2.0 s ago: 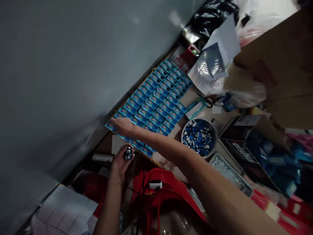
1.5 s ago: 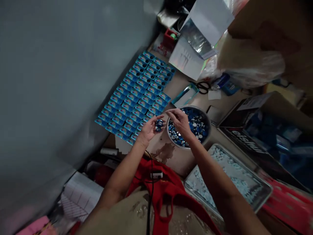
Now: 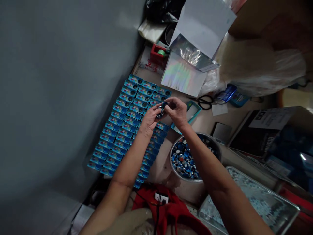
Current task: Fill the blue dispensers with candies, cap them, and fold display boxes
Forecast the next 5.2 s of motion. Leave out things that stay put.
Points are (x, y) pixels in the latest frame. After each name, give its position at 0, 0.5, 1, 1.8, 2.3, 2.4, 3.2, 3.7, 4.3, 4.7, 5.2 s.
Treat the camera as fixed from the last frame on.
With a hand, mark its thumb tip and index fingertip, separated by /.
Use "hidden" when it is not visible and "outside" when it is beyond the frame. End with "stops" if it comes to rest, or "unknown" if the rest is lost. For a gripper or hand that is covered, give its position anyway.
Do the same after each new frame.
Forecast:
handful of blue and silver caps: (162, 111) (153, 110) (150, 110) (149, 110) (150, 118) (149, 120) (150, 120) (149, 121) (147, 121) (144, 120) (149, 130)
left hand: (164, 110)/(164, 104) (156, 104)/(155, 101) (151, 102)/(149, 100) (148, 102)/(150, 99) (153, 109)/(151, 107) (153, 112)/(152, 110) (149, 116)/(152, 111) (150, 120)/(150, 113) (147, 115)/(149, 112) (144, 119)/(146, 109) (150, 132)/(156, 120)
right hand: (166, 106)/(165, 104) (170, 94)/(169, 94) (162, 89)/(167, 90) (163, 97)/(165, 97) (164, 100)/(165, 95) (165, 98)/(164, 93) (163, 104)/(163, 102) (153, 112)/(152, 109) (163, 109)/(160, 109) (160, 110)/(160, 104) (151, 127)/(150, 127)

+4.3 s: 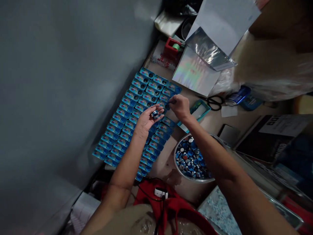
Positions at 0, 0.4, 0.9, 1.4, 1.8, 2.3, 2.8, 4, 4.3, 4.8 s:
handful of blue and silver caps: (155, 114) (152, 113) (157, 124) (150, 115) (148, 118) (143, 118) (137, 112) (140, 107) (140, 110) (145, 109)
left hand: (156, 108)/(159, 105) (153, 113)/(156, 102) (158, 125)/(165, 114) (150, 118)/(151, 108) (148, 119)/(149, 109) (141, 116)/(142, 111) (136, 114)/(138, 107) (139, 104)/(143, 98) (135, 105)/(141, 103) (143, 100)/(149, 98)
right hand: (171, 105)/(169, 104) (168, 106)/(169, 99) (159, 121)/(157, 121) (165, 111)/(165, 108) (153, 118)/(149, 116) (149, 115)/(148, 117) (152, 101)/(150, 97) (155, 94)/(158, 95) (146, 104)/(143, 102) (160, 93)/(159, 93)

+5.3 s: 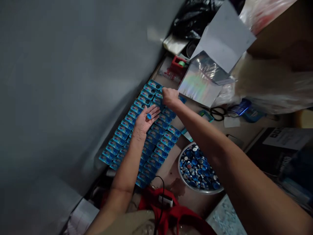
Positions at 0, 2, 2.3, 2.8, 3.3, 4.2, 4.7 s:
handful of blue and silver caps: (149, 117) hidden (205, 160) (198, 149) (161, 122) (156, 111) (157, 114)
right hand: (162, 98)/(161, 96) (207, 163)/(202, 156) (223, 168)/(219, 162) (222, 160)/(219, 151) (178, 105)/(176, 106) (169, 88)/(173, 89) (157, 118)/(160, 119)

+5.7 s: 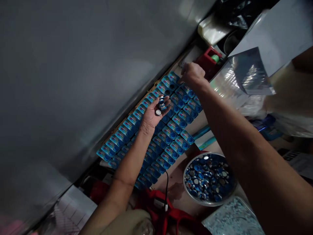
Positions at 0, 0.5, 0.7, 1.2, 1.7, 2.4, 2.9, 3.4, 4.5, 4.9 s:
handful of blue and silver caps: (160, 106) (164, 109) (164, 110) (156, 106) (141, 107) (140, 111) (137, 121) (149, 118) (153, 113) (157, 116)
left hand: (158, 99)/(161, 97) (161, 108)/(166, 105) (160, 108)/(166, 106) (151, 101)/(154, 95) (136, 103)/(139, 98) (134, 107)/(136, 104) (132, 115)/(134, 115) (147, 111)/(148, 111) (154, 104)/(156, 102) (160, 107)/(161, 108)
right hand: (176, 74)/(181, 77) (160, 123)/(158, 124) (161, 123)/(157, 123) (152, 125)/(147, 125) (173, 101)/(170, 96) (170, 85)/(172, 83) (156, 116)/(156, 117) (184, 83)/(182, 70) (169, 93)/(168, 87) (162, 111)/(158, 110)

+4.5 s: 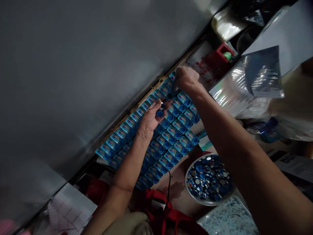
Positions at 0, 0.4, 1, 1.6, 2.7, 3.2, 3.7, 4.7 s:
metal bowl of blue caps: (211, 178) (211, 178) (211, 178) (211, 178) (211, 178) (215, 172) (234, 187) outside
handful of blue and silver caps: (160, 111) (164, 114) (161, 113) (164, 121) hidden hidden hidden hidden
small teal open box: (206, 140) (206, 140) (206, 140) (206, 140) (206, 140) (206, 140) (206, 140) (227, 145)
left hand: (162, 102)/(163, 99) (168, 105)/(169, 106) (162, 110)/(165, 101) (165, 119)/(168, 109) (214, 176)/(216, 167) unknown
right hand: (177, 91)/(176, 84) (170, 110)/(166, 108) (169, 91)/(174, 91) (168, 116)/(164, 114) (237, 166)/(234, 168) (226, 192)/(218, 183) (232, 196)/(217, 182) unknown

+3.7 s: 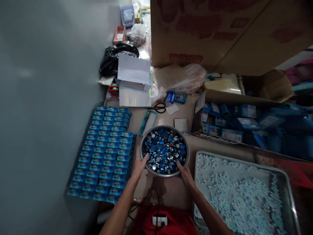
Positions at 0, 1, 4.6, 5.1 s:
metal bowl of blue caps: (164, 151) (176, 72) stops
small teal open box: (148, 123) (156, 129) (154, 139) (154, 139)
left hand: (149, 150)/(148, 154) (147, 129)/(151, 126) unknown

